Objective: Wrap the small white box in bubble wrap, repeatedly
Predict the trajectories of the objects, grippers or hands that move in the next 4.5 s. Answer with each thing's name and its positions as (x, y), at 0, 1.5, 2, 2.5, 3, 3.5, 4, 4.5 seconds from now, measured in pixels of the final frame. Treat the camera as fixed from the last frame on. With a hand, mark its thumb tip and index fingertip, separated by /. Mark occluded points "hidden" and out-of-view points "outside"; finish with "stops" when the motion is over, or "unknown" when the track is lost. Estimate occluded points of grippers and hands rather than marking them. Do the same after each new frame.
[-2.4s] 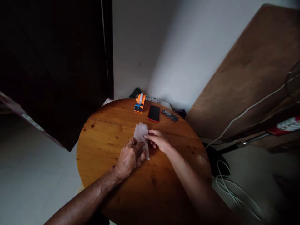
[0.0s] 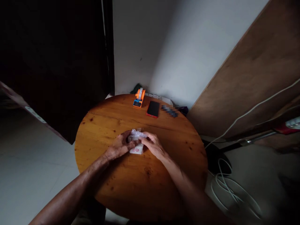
left hand: (138, 140)/(136, 133) (139, 146)/(139, 143) (141, 147)/(140, 142) (140, 147)/(140, 144) (140, 146)/(140, 143) (139, 146)/(135, 141) (138, 146)/(137, 140) (141, 147)/(140, 138)
right hand: (140, 137)/(140, 139) (143, 140)/(143, 146) (141, 146)/(138, 144) (146, 135)/(146, 137) (142, 140)/(141, 141) (145, 142)/(144, 144) (142, 154)/(140, 142) (140, 149)/(140, 136)

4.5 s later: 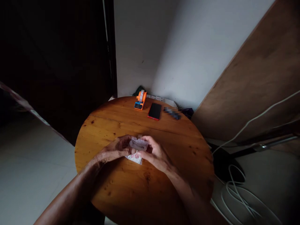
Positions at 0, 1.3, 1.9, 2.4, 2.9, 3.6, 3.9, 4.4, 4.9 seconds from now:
left hand: (138, 151)/(138, 142) (138, 153)/(136, 131) (138, 154)/(137, 131) (138, 154)/(137, 131) stops
right hand: (138, 153)/(138, 139) (146, 141)/(144, 139) (146, 141)/(144, 138) (146, 141)/(145, 141) (145, 141)/(144, 143) (147, 140)/(142, 140) (146, 142)/(140, 140) (146, 140)/(143, 139) (147, 139)/(144, 138)

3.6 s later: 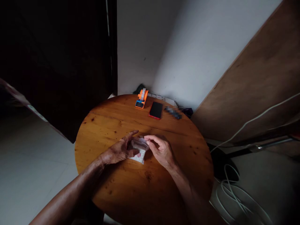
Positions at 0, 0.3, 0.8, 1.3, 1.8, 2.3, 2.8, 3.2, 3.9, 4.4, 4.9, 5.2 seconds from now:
left hand: (141, 153)/(139, 131) (142, 152)/(139, 131) (141, 153)/(139, 131) (143, 153)/(140, 132) (143, 152)/(139, 131) (143, 149)/(139, 131) (143, 148)/(141, 132) (143, 147)/(141, 133) (143, 148)/(140, 132) (142, 145)/(140, 132) (141, 147)/(141, 135) (140, 147)/(142, 135)
right hand: (149, 140)/(144, 140) (148, 141)/(142, 140) (147, 140)/(145, 139) (150, 138)/(146, 137) (145, 140)/(142, 141) (144, 146)/(140, 142) (145, 147)/(141, 138) (146, 146)/(144, 136) (142, 140)/(142, 144) (144, 144)/(139, 148) (143, 146)/(137, 148) (144, 148)/(138, 150)

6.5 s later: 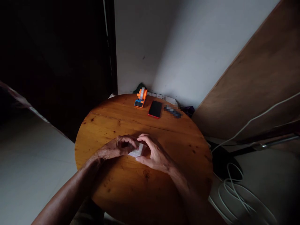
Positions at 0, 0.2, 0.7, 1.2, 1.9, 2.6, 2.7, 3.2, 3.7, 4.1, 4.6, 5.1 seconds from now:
bubble wrap sheet: (135, 150) (136, 149) (134, 149) (133, 150) (141, 150) (141, 144) (142, 145) (138, 152) (138, 152) (139, 143) (141, 141) (141, 137)
left hand: (136, 150)/(137, 150) (135, 150)/(137, 150) (131, 142)/(133, 135) (132, 144)/(134, 136) (140, 157)/(141, 134) (141, 152)/(136, 126) (142, 155)/(137, 127) (136, 149)/(140, 138) (133, 147)/(141, 133) (130, 134)/(129, 127) (131, 137)/(128, 140) (123, 130)/(122, 127)
right hand: (139, 156)/(137, 141) (138, 155)/(135, 135) (139, 153)/(136, 140) (139, 147)/(136, 150) (153, 132)/(148, 131) (147, 136)/(147, 130) (148, 135)/(148, 131) (155, 131)/(156, 129) (147, 135)/(147, 138) (154, 131)/(155, 137) (156, 129)/(156, 131) (160, 129)/(162, 126)

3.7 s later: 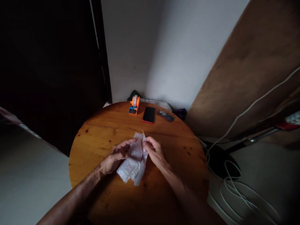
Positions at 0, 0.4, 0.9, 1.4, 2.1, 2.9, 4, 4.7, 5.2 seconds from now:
bubble wrap sheet: (134, 159) (135, 150) (135, 148) (136, 143) (140, 145) (136, 153) (131, 156) (133, 157) (133, 158)
small white box: hidden (136, 154) (136, 154) (136, 154) (136, 154) (136, 154) (141, 150) (175, 142) (175, 142)
left hand: (128, 155)/(136, 140) (125, 141)/(124, 135) (126, 144)/(124, 148) (118, 138)/(117, 135) (119, 172)/(125, 166) (137, 174)/(140, 141) (135, 181)/(140, 146) (144, 177)/(143, 155) (143, 190)/(146, 153)
right hand: (142, 141)/(143, 144) (148, 136)/(150, 142) (150, 134)/(150, 136) (154, 134)/(156, 130) (155, 134)/(154, 130) (154, 134)/(154, 129) (142, 157)/(138, 148) (150, 161)/(146, 151) (140, 146)/(138, 142)

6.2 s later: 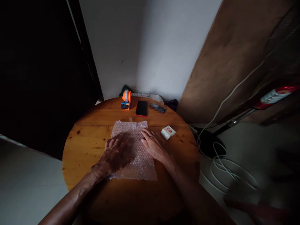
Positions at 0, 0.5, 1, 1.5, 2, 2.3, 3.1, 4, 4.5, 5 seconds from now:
bubble wrap sheet: (133, 151) (129, 151) (129, 151) (129, 151) (129, 151) (129, 151) (129, 151) (128, 145) (135, 138) (133, 137)
small white box: (168, 132) (168, 132) (147, 127) (136, 132) (132, 144) stops
left hand: (131, 159)/(129, 141) (153, 177)/(150, 149) (153, 178)/(150, 149) (127, 151)/(131, 141) (121, 148)/(127, 138) (121, 148)/(127, 140) (121, 148)/(128, 139) (126, 178)/(128, 151) (126, 143)/(127, 142) (133, 141)/(128, 141)
right hand: (143, 139)/(139, 132) (149, 136)/(145, 130) (150, 133)/(149, 128) (138, 136)/(137, 129) (136, 150)/(131, 138) (136, 149)/(133, 141) (136, 150)/(131, 138) (135, 151)/(131, 140) (146, 129)/(137, 132) (137, 139)/(140, 140)

